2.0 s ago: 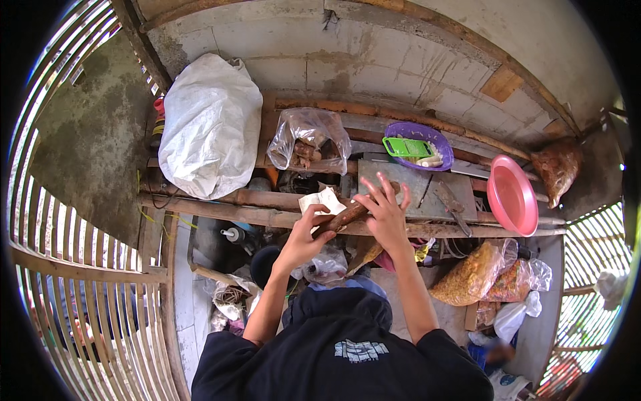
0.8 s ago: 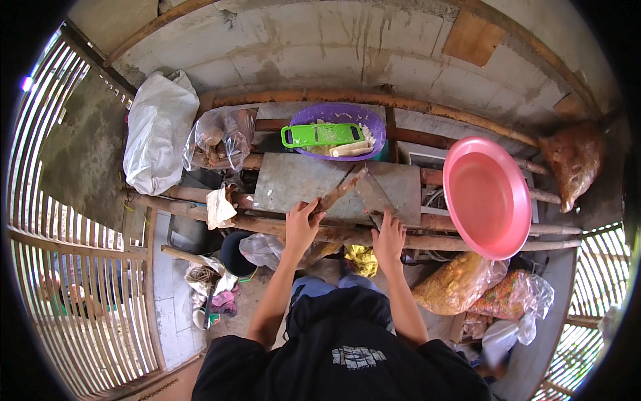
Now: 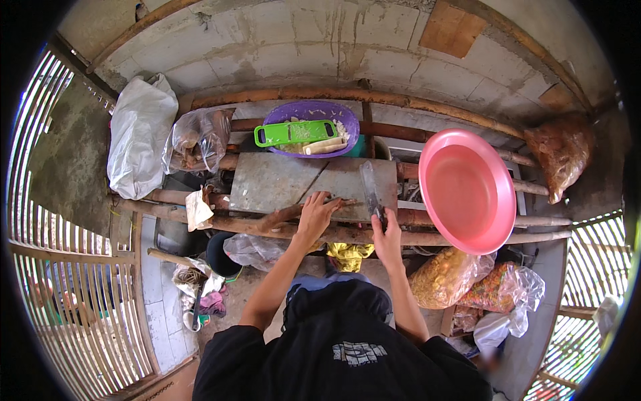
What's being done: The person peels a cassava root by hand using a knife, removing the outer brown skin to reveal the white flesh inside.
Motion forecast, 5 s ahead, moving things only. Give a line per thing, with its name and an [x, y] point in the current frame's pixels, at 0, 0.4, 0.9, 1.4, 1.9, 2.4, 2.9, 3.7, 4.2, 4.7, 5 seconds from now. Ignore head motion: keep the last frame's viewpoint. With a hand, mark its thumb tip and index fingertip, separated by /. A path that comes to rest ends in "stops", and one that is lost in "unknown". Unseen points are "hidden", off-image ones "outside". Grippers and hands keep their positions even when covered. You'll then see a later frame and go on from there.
steel cleaver with dark handle: [372, 192] [360, 201] [348, 201] [353, 197] [353, 192] [351, 190] [349, 185] [349, 184] [350, 183] [352, 185] [371, 186]
left hand: [335, 213]/[340, 202] [343, 207]/[345, 200] [343, 210]/[345, 204] [344, 208]/[348, 201] [346, 209]/[348, 202] [344, 207]/[346, 201] [344, 203]/[344, 197] [340, 199]/[341, 191] [339, 199]/[340, 191] [341, 209]/[341, 200] [340, 210]/[340, 200]
right hand: [375, 221]/[379, 216] [368, 227]/[374, 217] [355, 231]/[362, 217] [359, 223]/[365, 211] [359, 219]/[365, 208] [358, 215]/[363, 206] [355, 209]/[361, 200] [350, 206]/[356, 196] [349, 202]/[356, 192] [353, 210]/[360, 201] [369, 212]/[376, 204]

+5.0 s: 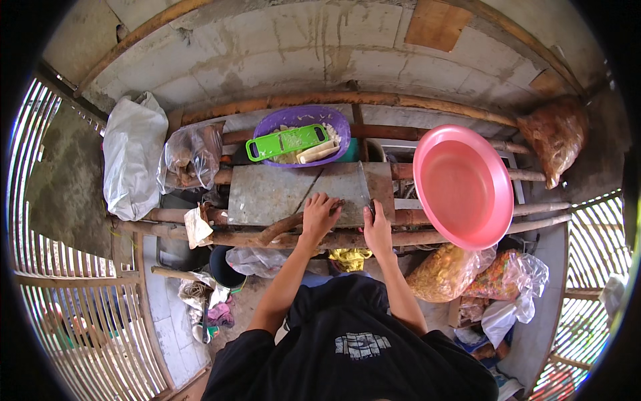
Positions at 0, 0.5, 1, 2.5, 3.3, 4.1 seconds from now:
brown cassava root: [299, 219] [293, 220] [306, 200] [315, 210] [305, 208] [327, 202]
steel cleaver with dark handle: [366, 189] [353, 200] [340, 181] [358, 198] [331, 197] [340, 200]
left hand: [338, 212]/[337, 202] [332, 211]/[334, 201] [282, 189]/[282, 179] [326, 215]/[319, 200] [308, 215]/[300, 199] [328, 210]/[324, 198]
right hand: [367, 212]/[373, 203] [357, 227]/[363, 217] [326, 228]/[353, 193] [363, 227]/[372, 218] [341, 223]/[345, 211] [348, 221]/[354, 209]

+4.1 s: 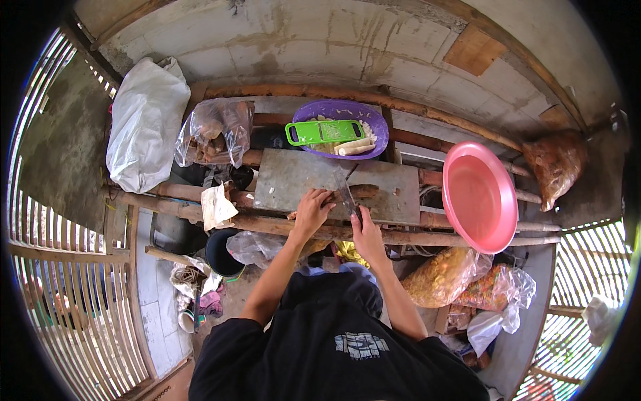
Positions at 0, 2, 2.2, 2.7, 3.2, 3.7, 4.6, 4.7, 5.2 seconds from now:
brown cassava root: [333, 198] [334, 207] [331, 203] [330, 201] [326, 198] [320, 210] [319, 218] [319, 218] [313, 196]
steel cleaver with dark handle: [349, 198] [343, 190] [342, 186] [340, 183] [337, 178] [342, 192] [343, 198] [343, 196] [343, 186]
left hand: [333, 207]/[330, 194] [337, 213]/[336, 205] [336, 208]/[335, 200] [336, 210]/[335, 199] [333, 204]/[332, 193] [335, 214]/[335, 203] [333, 222]/[333, 210] [333, 223]/[332, 210] [319, 197]/[314, 184]
right hand: [355, 219]/[361, 208] [348, 218]/[354, 192] [346, 216]/[353, 191] [346, 207]/[349, 182] [344, 205]/[347, 181] [344, 212]/[348, 187] [346, 224]/[354, 201] [347, 223]/[355, 200] [349, 216]/[354, 201]

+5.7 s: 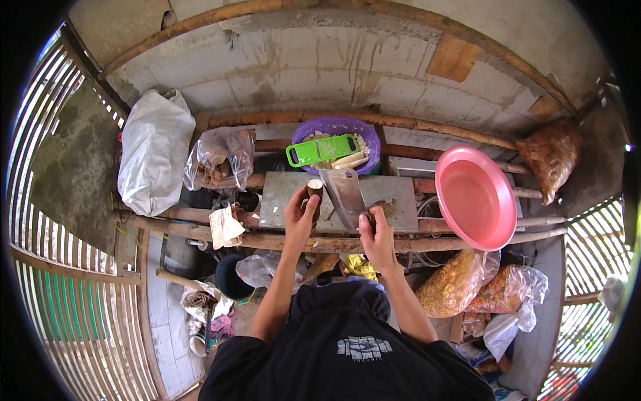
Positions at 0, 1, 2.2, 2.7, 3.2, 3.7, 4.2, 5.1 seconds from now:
steel cleaver with dark handle: [346, 199] [343, 218] [360, 214] [344, 223] [344, 223] [345, 220] [345, 219] [337, 221]
left hand: [315, 197]/[312, 186] [310, 192]/[306, 186] [306, 201]/[312, 193] [305, 208]/[306, 193] [311, 213]/[303, 196] stops
right hand: [362, 222]/[366, 222] [358, 238]/[368, 239] [373, 232]/[379, 240] [364, 239]/[372, 246] [364, 238]/[372, 243] [365, 238]/[372, 243] [364, 236]/[372, 243] [354, 241]/[365, 244]

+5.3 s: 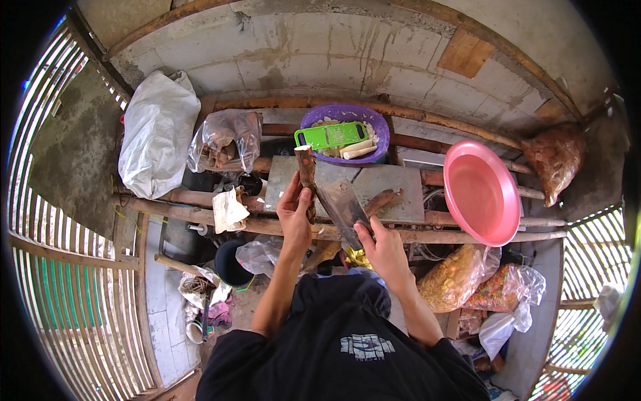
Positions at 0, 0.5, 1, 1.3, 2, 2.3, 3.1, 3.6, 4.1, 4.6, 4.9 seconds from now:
brown cassava root: [307, 180] [308, 184] [309, 183] [309, 182] [305, 176] [307, 173] [305, 171] [295, 174] [305, 201] [309, 218] [300, 233]
steel cleaver with dark handle: [344, 211] [346, 215] [348, 213] [347, 213] [342, 219] [346, 222] [346, 227] [361, 220] [378, 206] [370, 201] [359, 202]
right hand: [358, 231]/[368, 234] [356, 236]/[367, 242] [356, 234]/[368, 240] [356, 233]/[364, 226] [354, 236]/[367, 242] [357, 240]/[370, 246] [357, 245]/[368, 250] [372, 240]/[379, 247] [385, 228]/[387, 230] [368, 231]/[373, 221] [354, 241]/[355, 224]

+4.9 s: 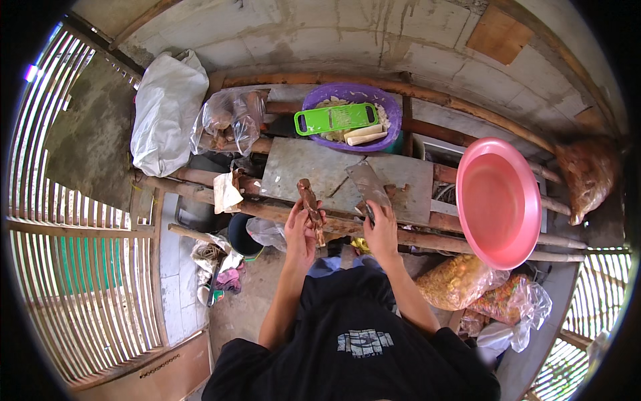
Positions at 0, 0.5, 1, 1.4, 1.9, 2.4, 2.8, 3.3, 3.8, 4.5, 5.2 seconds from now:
brown cassava root: [311, 210] [304, 207] [307, 202] [311, 196] [342, 192] [358, 200] [360, 197] [363, 194] [360, 197] [359, 203] [352, 206]
steel cleaver with dark handle: [369, 187] [338, 181] [347, 175] [332, 171] stops
left hand: [304, 212]/[304, 200] [298, 212]/[294, 196] [309, 218]/[286, 191] [317, 219]/[292, 186] [339, 216]/[331, 183] [339, 221]/[349, 192] [342, 222]/[352, 189] [347, 220]/[355, 182] [347, 224]/[355, 186] [346, 227]/[355, 189] [345, 223]/[353, 193]
right hand: [367, 222]/[369, 205] [348, 214]/[346, 197] [355, 210]/[355, 193] [354, 200]/[356, 184] [350, 208]/[350, 195] [365, 214]/[366, 205] [365, 210]/[372, 199] [371, 204]/[378, 195] [371, 206]/[377, 195] [371, 208]/[375, 197] [366, 217]/[370, 198]

